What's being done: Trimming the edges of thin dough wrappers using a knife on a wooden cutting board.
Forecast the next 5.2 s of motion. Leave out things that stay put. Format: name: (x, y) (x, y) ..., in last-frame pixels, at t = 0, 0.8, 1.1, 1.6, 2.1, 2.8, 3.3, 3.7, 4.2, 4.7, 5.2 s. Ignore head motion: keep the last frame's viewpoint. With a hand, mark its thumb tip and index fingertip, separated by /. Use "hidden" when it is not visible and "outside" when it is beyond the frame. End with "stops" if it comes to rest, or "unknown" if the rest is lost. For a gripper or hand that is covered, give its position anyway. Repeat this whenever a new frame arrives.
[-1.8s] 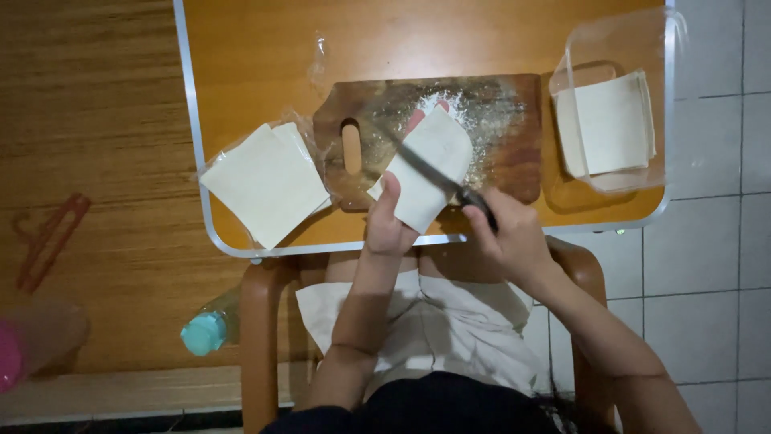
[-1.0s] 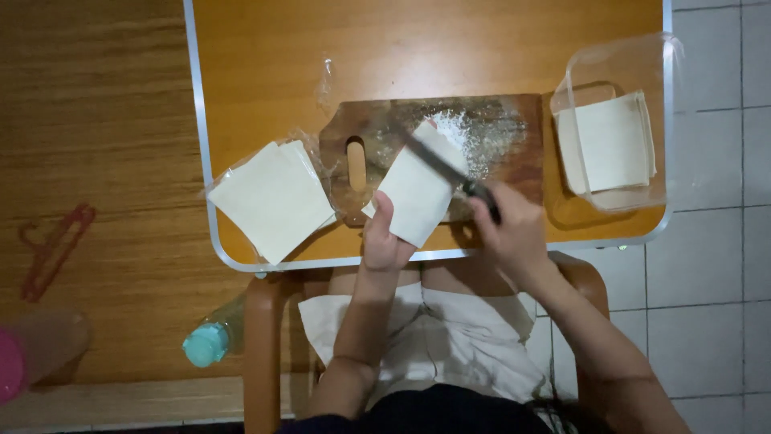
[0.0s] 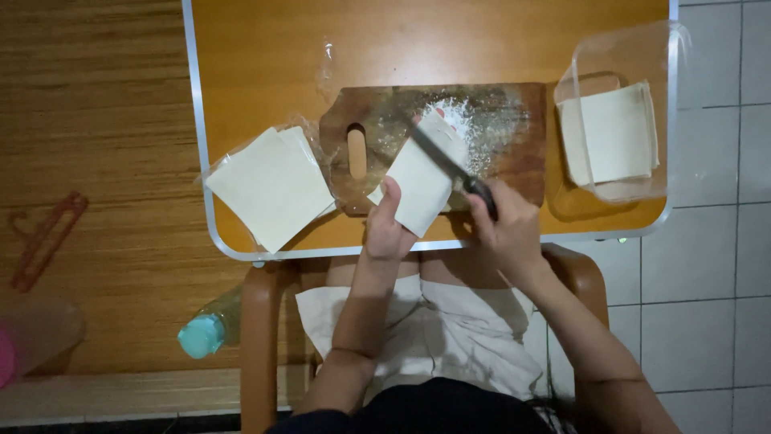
black-handled kitchen knife: (445, 162) (434, 171) (440, 169) (454, 146) (430, 182) (433, 181) (460, 163) (456, 164) (440, 180) (427, 184) (451, 158)
left hand: (385, 173)/(425, 151) (373, 166)/(422, 136) (379, 176)/(419, 152) (395, 178)/(432, 157) (376, 163)/(414, 128) (377, 172)/(400, 116) (369, 165)/(411, 132) (373, 170)/(406, 117) (371, 169)/(397, 110) (377, 167)/(406, 111) (377, 149)/(410, 112)
right hand: (465, 196)/(475, 194) (450, 206)/(465, 206) (458, 205)/(470, 211) (480, 187)/(481, 196) (454, 210)/(464, 218) (455, 216)/(471, 223) (479, 190)/(483, 199) (474, 195)/(479, 201) (458, 213)/(471, 216) (452, 215)/(463, 214) (473, 196)/(478, 188)

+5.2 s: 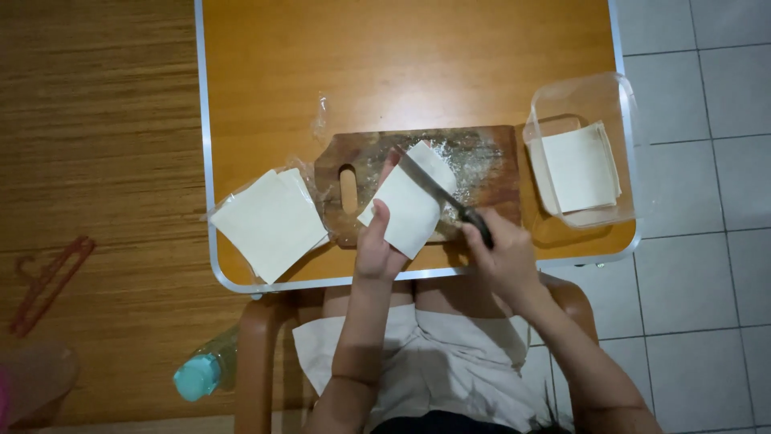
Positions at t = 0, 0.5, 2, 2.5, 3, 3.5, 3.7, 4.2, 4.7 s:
black-handled kitchen knife: (440, 194) (426, 211) (485, 126) (408, 219) (433, 192) (420, 208) (424, 208) (437, 190) (412, 209)
thin square dough wrapper: (408, 200) (409, 195) (418, 202) (393, 183) (402, 187) (401, 191) (403, 192) (398, 188) (389, 191)
left hand: (370, 187)/(399, 155) (382, 190)/(398, 143) (394, 203)/(429, 193) (355, 191)/(395, 156) (368, 200)/(406, 165) (372, 205)/(408, 172) (371, 205)/(410, 172) (366, 204)/(403, 171) (360, 191)/(402, 154)
right hand: (462, 228)/(466, 221) (444, 242)/(454, 236) (450, 191)/(476, 186) (439, 254)/(448, 250) (462, 231)/(466, 227) (447, 244)/(456, 228) (446, 244)/(455, 227) (461, 227)/(469, 218) (438, 247)/(446, 235)

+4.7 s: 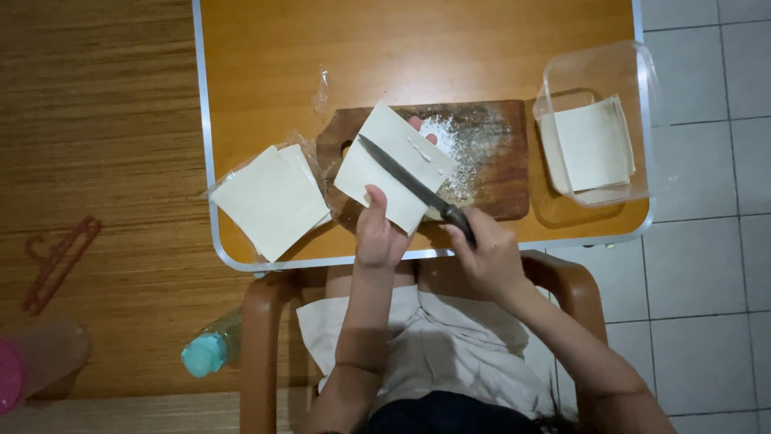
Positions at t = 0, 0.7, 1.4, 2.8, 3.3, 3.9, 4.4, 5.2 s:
black-handled kitchen knife: (418, 188) (433, 182) (434, 184) (445, 183) (454, 168) (466, 157) (423, 203) (448, 172)
thin square dough wrapper: (394, 168) (398, 169) (397, 169) (378, 161) (396, 166) (400, 167) (409, 173) (415, 171)
left hand: (364, 168)/(407, 129) (367, 167)/(409, 125) (373, 170)/(417, 139) (351, 171)/(384, 132) (361, 185)/(397, 146) (359, 183)/(394, 141) (384, 187)/(419, 157) (391, 182)/(429, 167)
right hand: (444, 227)/(453, 216) (454, 219)/(456, 216) (454, 224)/(460, 218) (469, 221)/(476, 210) (470, 208)/(478, 195) (486, 197)/(487, 195) (451, 231)/(455, 222) (470, 210)/(474, 205)

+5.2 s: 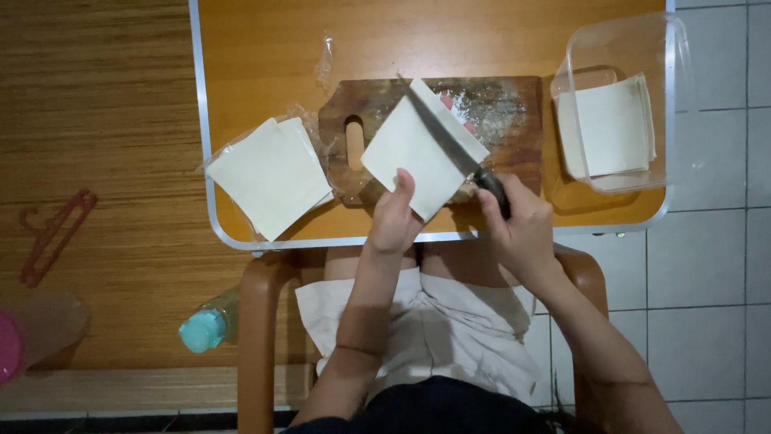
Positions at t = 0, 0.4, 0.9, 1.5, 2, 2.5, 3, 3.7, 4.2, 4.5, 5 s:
black-handled kitchen knife: (457, 152) (454, 151) (432, 179) (454, 162) (483, 141) (426, 185) (456, 160) (435, 173) (448, 158) (422, 178) (454, 164)
thin square dough wrapper: (423, 149) (426, 149) (426, 152) (430, 149) (410, 148) (426, 158) (427, 154) (421, 161) (421, 163) (422, 166) (428, 168)
left hand: (397, 161)/(438, 146) (401, 158)/(443, 140) (405, 145)/(454, 134) (403, 163)/(445, 145) (394, 170)/(427, 152) (392, 167)/(440, 148) (393, 156)/(428, 133) (387, 160)/(429, 139) (389, 168)/(428, 148) (389, 169)/(432, 152) (396, 171)/(436, 151)
right hand: (479, 193)/(482, 188) (476, 192)/(483, 193) (453, 214)/(461, 209) (473, 201)/(477, 198) (504, 185)/(503, 188) (453, 215)/(457, 209) (474, 195)/(477, 192) (451, 202)/(462, 198) (465, 191)/(471, 185) (445, 217)/(455, 203) (470, 200)/(479, 193)

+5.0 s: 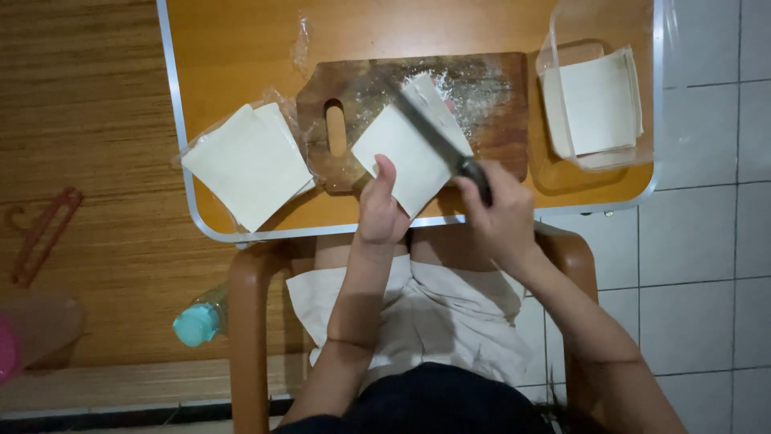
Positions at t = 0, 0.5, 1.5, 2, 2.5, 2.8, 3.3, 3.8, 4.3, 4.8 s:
black-handled kitchen knife: (438, 142) (431, 156) (425, 150) (426, 150) (433, 150) (434, 133) (419, 156) (434, 137) (429, 149) (454, 118)
right hand: (456, 180)/(465, 172) (443, 194)/(451, 187) (436, 188)/(445, 179) (442, 187)/(453, 177) (447, 185)/(455, 178) (451, 176)/(464, 164) (438, 196)/(448, 178) (455, 175)/(468, 163) (448, 189)/(459, 173) (475, 171)/(482, 162)

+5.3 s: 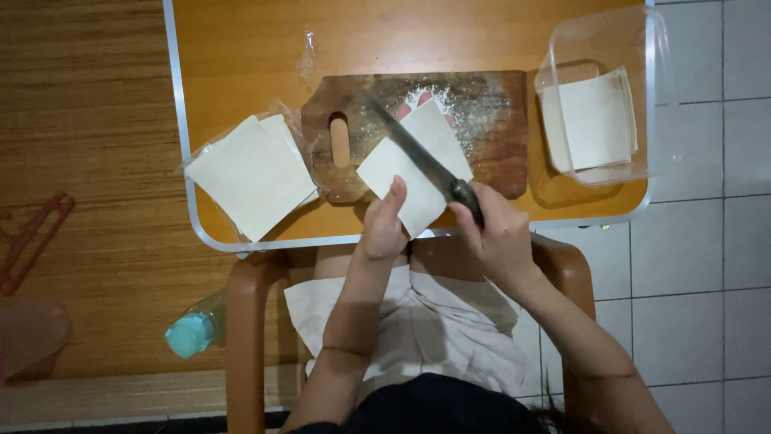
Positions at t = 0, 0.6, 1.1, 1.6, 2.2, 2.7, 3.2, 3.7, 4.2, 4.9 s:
black-handled kitchen knife: (430, 165) (431, 167) (441, 144) (445, 143) (448, 140) (427, 175) (429, 172) (424, 173) (444, 152) (455, 137)
thin square dough wrapper: (416, 168) (413, 167) (411, 166) (414, 167) (415, 168) (402, 148) (405, 154) (410, 155) (417, 157) (402, 151)
left hand: (399, 182)/(427, 168) (390, 176)/(424, 164) (387, 172)/(424, 154) (391, 174)/(429, 159) (392, 173)/(431, 159) (357, 160)/(410, 133) (366, 171)/(406, 140) (383, 171)/(427, 148) (383, 175)/(429, 159) (368, 168)/(407, 136)
right hand: (449, 206)/(463, 189) (450, 204)/(466, 186) (461, 189)/(474, 175) (466, 183)/(474, 174) (467, 183)/(475, 177) (448, 215)/(456, 202) (453, 207)/(461, 196) (441, 210)/(453, 194) (464, 192)/(469, 183) (474, 183)/(479, 181)

